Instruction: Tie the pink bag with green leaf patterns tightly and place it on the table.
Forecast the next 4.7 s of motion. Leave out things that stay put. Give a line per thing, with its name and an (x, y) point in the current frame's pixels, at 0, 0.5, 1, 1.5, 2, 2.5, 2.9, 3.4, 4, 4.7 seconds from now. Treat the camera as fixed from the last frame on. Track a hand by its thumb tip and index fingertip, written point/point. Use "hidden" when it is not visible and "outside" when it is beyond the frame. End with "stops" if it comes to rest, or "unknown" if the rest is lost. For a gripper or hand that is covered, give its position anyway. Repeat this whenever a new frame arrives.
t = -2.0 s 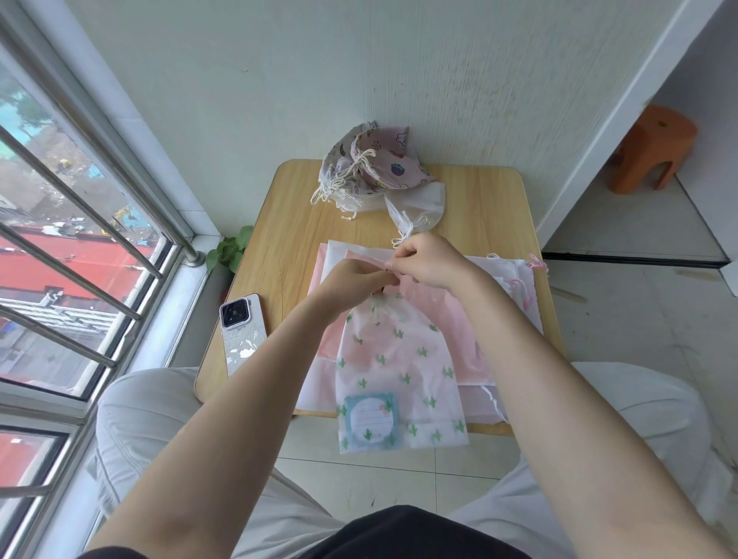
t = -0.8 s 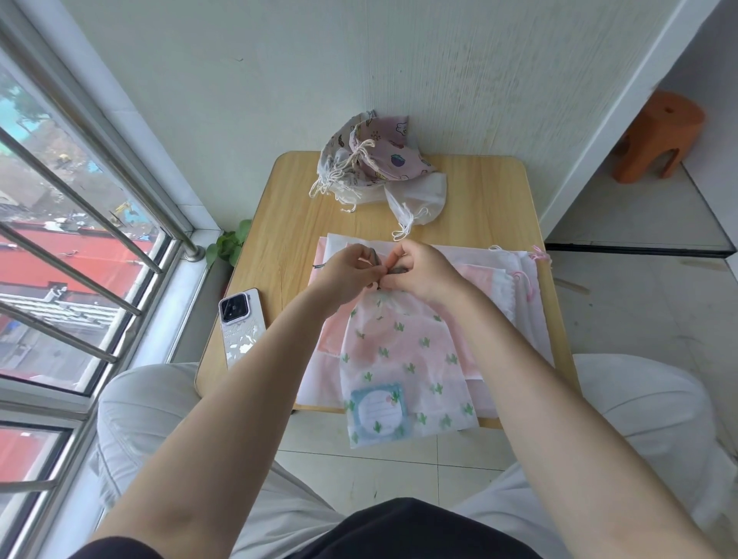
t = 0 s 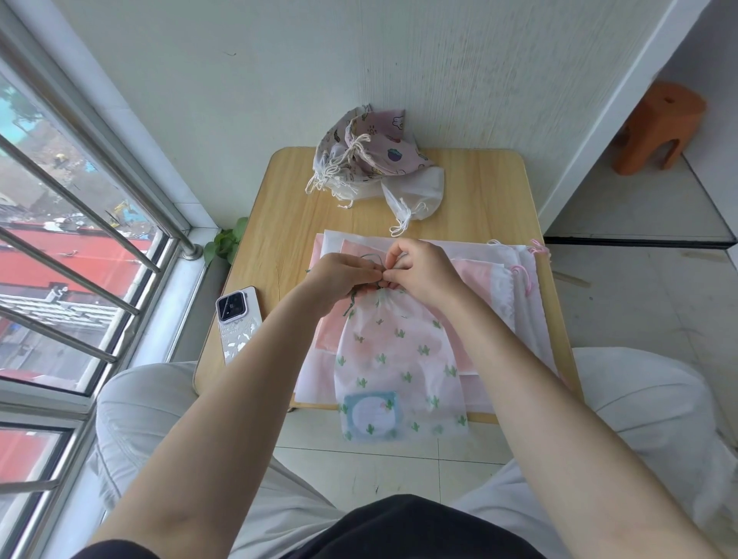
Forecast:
translucent drawstring bag with green leaf pattern: (398, 365) (400, 366) (401, 364) (405, 359) (402, 358) (389, 360) (382, 365) (383, 364) (391, 356) (394, 140)
left hand: (381, 279)/(382, 279) (386, 282)/(383, 279) (384, 276)/(378, 286) (366, 274)/(367, 284) (392, 267)/(388, 271) (386, 265)/(386, 267) (380, 271)/(388, 269) (368, 268)/(368, 276) (371, 276)/(355, 279) (376, 168)/(375, 175)
right hand: (390, 278)/(392, 269) (391, 274)/(389, 271) (397, 272)/(388, 273) (412, 264)/(407, 274) (400, 264)/(400, 274) (400, 271)/(390, 272) (395, 274)/(394, 279) (392, 278)/(387, 275) (406, 259)/(409, 262) (407, 174)/(407, 154)

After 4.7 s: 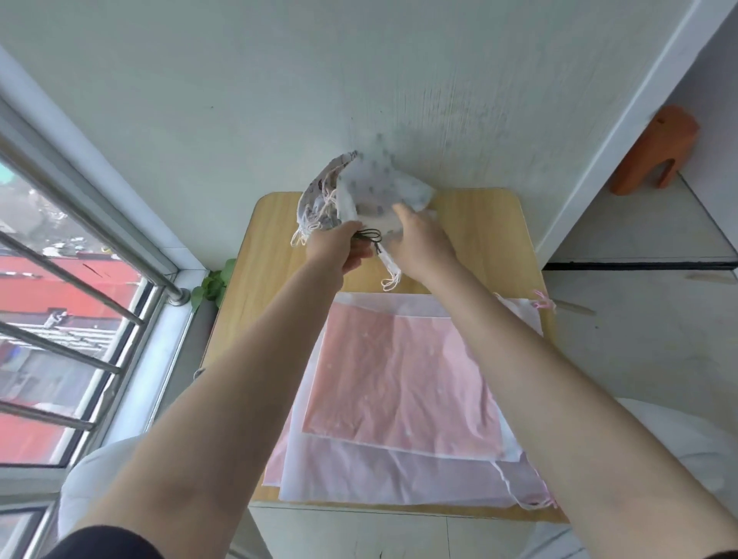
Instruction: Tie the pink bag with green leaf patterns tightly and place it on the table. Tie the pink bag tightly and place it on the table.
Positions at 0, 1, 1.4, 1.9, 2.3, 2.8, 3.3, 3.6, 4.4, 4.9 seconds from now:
translucent drawstring bag with green leaf pattern: (381, 194) (383, 211) stops
pink drawstring bag: (404, 380) (409, 402) (406, 391) (426, 443) (405, 448) (365, 445) (369, 442) (393, 444) (376, 452) (376, 455)
left hand: (362, 227)/(362, 234) (384, 328)/(394, 315) (380, 325)/(381, 332) (385, 362)/(371, 371) (350, 314)/(352, 327) (349, 317)/(351, 335) (298, 326)/(304, 344) (307, 331)/(305, 356) (289, 323)/(294, 350) (339, 288)/(342, 289)
right hand: (396, 233)/(396, 209) (443, 326)/(429, 320) (455, 307)/(459, 291) (441, 313)/(429, 318) (357, 338)/(358, 339) (351, 335)/(379, 348) (435, 315)/(449, 330) (430, 289)/(425, 303) (454, 296)/(460, 311) (386, 342)/(411, 362)

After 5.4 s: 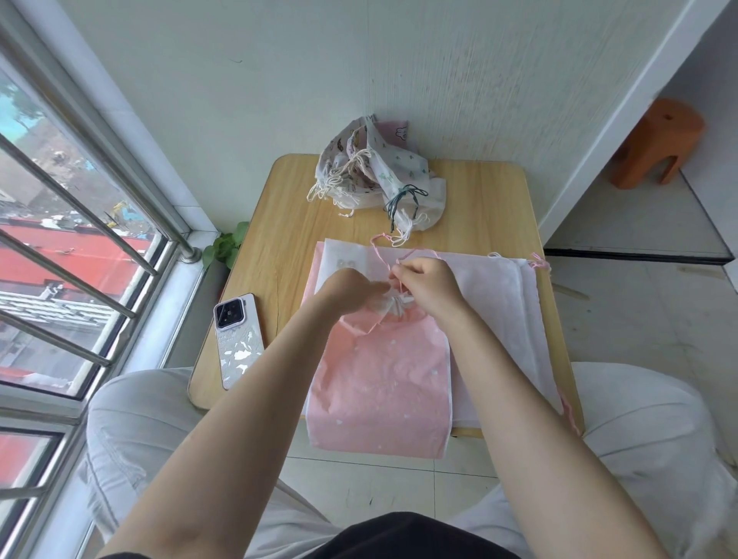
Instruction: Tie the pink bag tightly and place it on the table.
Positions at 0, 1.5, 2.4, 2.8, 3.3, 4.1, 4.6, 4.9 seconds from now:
pink drawstring bag: (382, 378) (396, 384) (402, 383) (402, 383) (397, 380) (398, 378) (379, 378) (379, 375)
left hand: (386, 285)/(370, 300) (401, 287)/(410, 295) (391, 277)/(395, 276) (385, 287)/(391, 275) (380, 282)/(384, 271) (384, 273)/(385, 283) (358, 272)/(361, 280) (363, 275)/(365, 283)
right hand: (398, 270)/(390, 279) (391, 239)/(383, 254) (391, 284)/(400, 291) (407, 272)/(403, 282) (386, 293)/(379, 288) (422, 235)/(406, 235) (399, 265)/(404, 275) (385, 294)/(400, 292)

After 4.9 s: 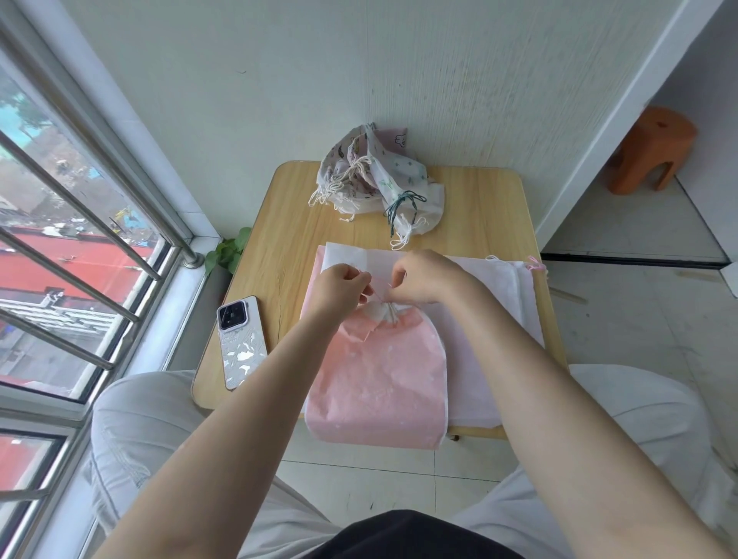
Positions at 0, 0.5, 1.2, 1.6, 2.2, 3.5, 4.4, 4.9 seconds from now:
left hand: (363, 277)/(365, 285) (342, 273)/(360, 255) (373, 275)/(374, 289) (377, 279)/(386, 277) (381, 275)/(390, 291) (391, 287)/(381, 293) (386, 277)/(382, 275) (382, 273)/(383, 276)
right hand: (385, 295)/(400, 294) (384, 297)/(384, 293) (392, 301)/(391, 301) (395, 288)/(387, 289) (392, 246)/(384, 223) (383, 280)/(390, 279) (398, 280)/(394, 282) (393, 282)/(393, 281)

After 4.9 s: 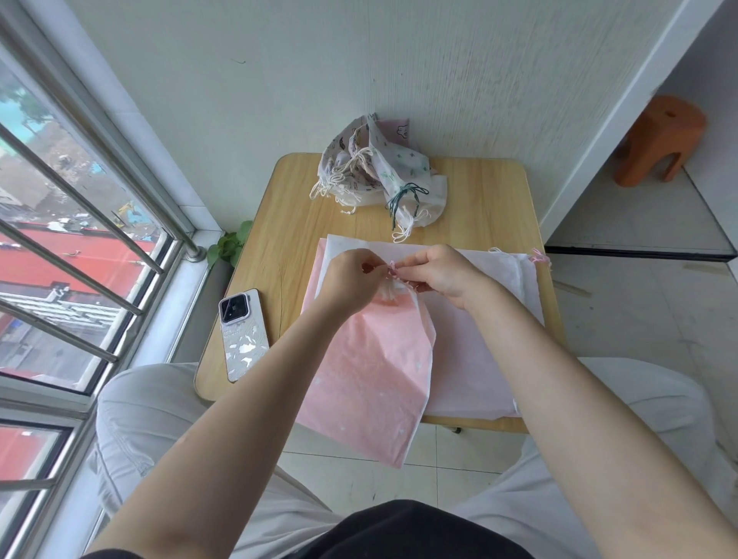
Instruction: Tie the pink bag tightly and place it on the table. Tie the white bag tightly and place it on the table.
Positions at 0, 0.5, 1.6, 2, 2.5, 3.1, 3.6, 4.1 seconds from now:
pink drawstring bag: (372, 371) (368, 371) (404, 110) (384, 171) (381, 158) (387, 159) stops
white translucent drawstring bag: (454, 341) (454, 341) (454, 341) (454, 341) (454, 341) (463, 310) (484, 312) (482, 312)
left hand: (383, 265)/(385, 268) (371, 274)/(357, 291) (345, 116)/(347, 153) (335, 175)/(329, 195) (334, 162)/(318, 169) (406, 251)/(412, 250) (435, 255)/(442, 249) (422, 250)/(425, 253)
right hand: (394, 274)/(395, 273) (411, 268)/(425, 269) (406, 127)/(404, 113) (366, 201)/(381, 156) (419, 172)/(417, 173) (473, 257)/(465, 253) (467, 253)/(462, 252) (473, 257)/(464, 248)

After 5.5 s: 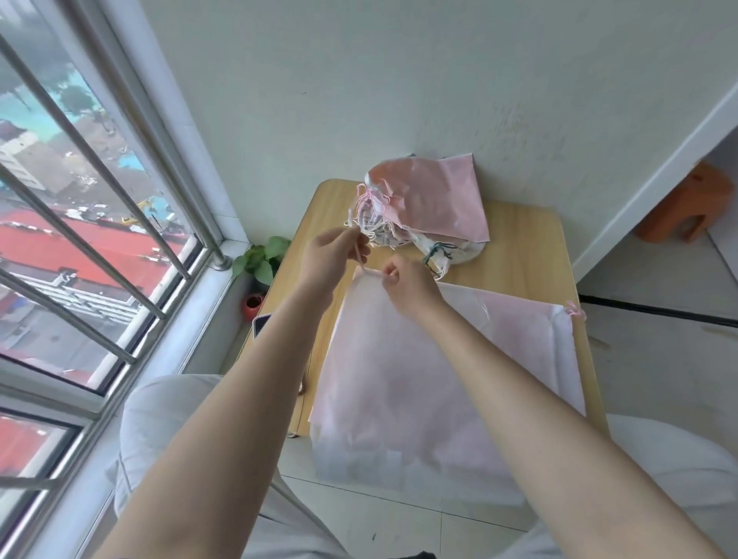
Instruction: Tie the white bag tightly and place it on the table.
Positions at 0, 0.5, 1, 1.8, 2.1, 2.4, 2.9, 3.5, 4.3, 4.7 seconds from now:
white translucent drawstring bag: (421, 386) (411, 386) (410, 389) (410, 393) (414, 399) (416, 390) (423, 403) (417, 409) (412, 402) (414, 400)
left hand: (355, 232)/(366, 245) (365, 276)/(360, 288) (364, 296)/(365, 305) (335, 279)/(345, 280) (351, 286)/(338, 308) (392, 297)/(358, 299) (337, 306)/(337, 314) (394, 257)/(388, 264) (390, 276)/(372, 286) (417, 305)/(418, 312)
right hand: (389, 277)/(385, 276) (469, 307)/(477, 290) (479, 329)/(479, 331) (520, 282)/(520, 296) (499, 296)/(502, 308) (453, 303)/(480, 312) (504, 306)/(514, 319) (423, 315)/(434, 354) (435, 304)/(427, 312) (432, 300)/(424, 308)

